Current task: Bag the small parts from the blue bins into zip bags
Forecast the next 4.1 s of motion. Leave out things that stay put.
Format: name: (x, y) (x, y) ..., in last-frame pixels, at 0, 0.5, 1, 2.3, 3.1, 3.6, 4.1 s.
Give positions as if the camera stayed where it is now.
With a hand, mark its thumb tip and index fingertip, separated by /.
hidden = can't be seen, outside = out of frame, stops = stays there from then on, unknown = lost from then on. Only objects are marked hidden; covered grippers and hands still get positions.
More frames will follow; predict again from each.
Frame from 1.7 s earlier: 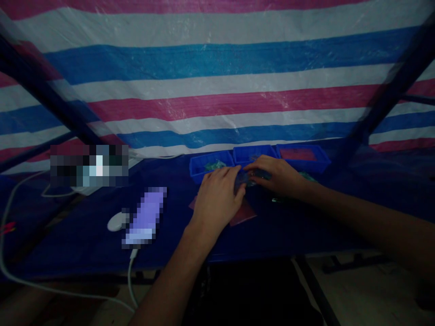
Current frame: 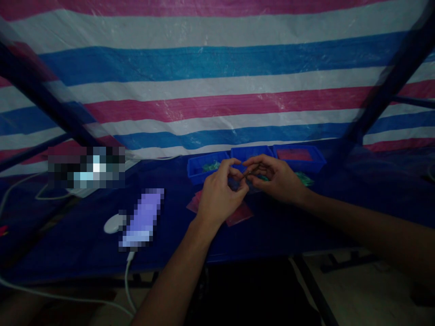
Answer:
left hand: (244, 182)/(244, 164) (241, 182)/(243, 164) (241, 177)/(248, 172) (234, 180)/(240, 179) (243, 185)/(246, 184) (242, 183)/(242, 178) (245, 183)/(244, 170)
right hand: (248, 181)/(244, 166) (247, 180)/(244, 168) (249, 178)/(247, 176) (248, 181)/(243, 180) (250, 186)/(241, 173) stops

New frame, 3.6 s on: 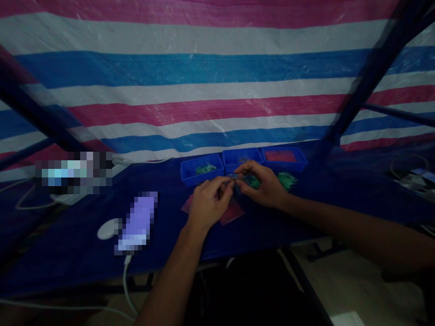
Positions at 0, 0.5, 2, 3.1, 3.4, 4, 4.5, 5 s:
small clear zip bag: (235, 181) (233, 179) (231, 184) (240, 165) hidden hidden hidden hidden
small clear zip bag: hidden hidden hidden hidden (232, 181) (233, 184) (219, 178) (219, 179)
left hand: (234, 186)/(234, 182) (237, 186)/(235, 175) (229, 186)/(226, 171) (230, 189)/(233, 187) (228, 183)/(234, 180) (232, 186)/(233, 177) (220, 180)/(217, 160) (219, 176)/(217, 165)
right hand: (239, 184)/(237, 174) (235, 183)/(235, 175) (236, 184)/(235, 181) (245, 167)/(241, 166) (238, 191)/(230, 179) (239, 185)/(236, 178) (242, 191)/(238, 188) (245, 198)/(239, 204)

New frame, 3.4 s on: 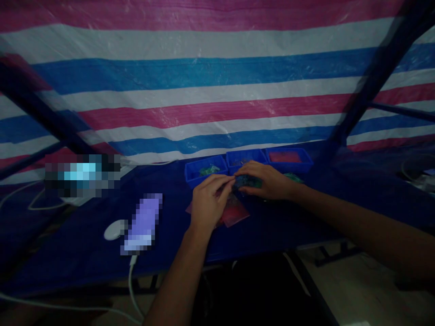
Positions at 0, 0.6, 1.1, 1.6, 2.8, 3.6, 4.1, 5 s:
small clear zip bag: (237, 182) (237, 184) (223, 179) (223, 179) (234, 182) (236, 185) (235, 184) (240, 184)
left hand: (233, 183)/(238, 180) (237, 187)/(237, 178) (224, 181)/(221, 161) (224, 177)/(221, 165) (230, 178)/(222, 173) (236, 185)/(231, 176) (234, 184)/(227, 165) (152, 264)/(139, 248)
right hand: (242, 191)/(234, 180) (243, 186)/(240, 179) (246, 192)/(242, 189) (250, 199)/(243, 205) (247, 176)/(244, 172) (246, 182)/(234, 176) (242, 187)/(227, 171) (243, 179)/(238, 177)

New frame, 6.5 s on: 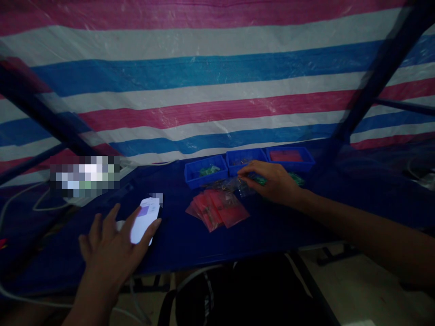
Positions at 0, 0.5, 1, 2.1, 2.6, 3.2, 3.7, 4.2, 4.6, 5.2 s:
small clear zip bag: (241, 183) (241, 183) (240, 183) (240, 181) (241, 180) (241, 181) (239, 171) (225, 175) stops
right hand: (244, 179)/(238, 177) (244, 179)/(238, 177) (244, 179)/(238, 177) (247, 177)/(239, 173) (247, 176)/(240, 173) (245, 177)/(239, 174) (249, 169)/(243, 160) (246, 195)/(239, 185) (249, 194)/(239, 188) (248, 181)/(238, 172)

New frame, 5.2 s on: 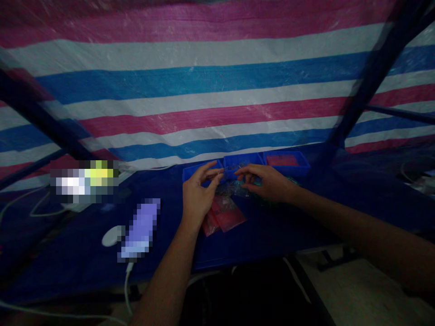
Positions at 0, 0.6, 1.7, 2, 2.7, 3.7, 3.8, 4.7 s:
small clear zip bag: (224, 181) (234, 185) (230, 189) (230, 190) (237, 187) stops
left hand: (223, 176)/(218, 163) (234, 187)/(233, 171) (229, 187)/(232, 182) (229, 186)/(232, 182) (239, 195)/(238, 184) (234, 190)/(236, 176) (235, 190)/(236, 176) (232, 187)/(234, 174)
right hand: (245, 186)/(235, 177) (241, 184)/(238, 183) (246, 201)/(239, 200) (249, 214)/(240, 202) (247, 188)/(244, 188) (242, 189)/(237, 184) (240, 188)/(237, 184) (241, 186)/(236, 180)

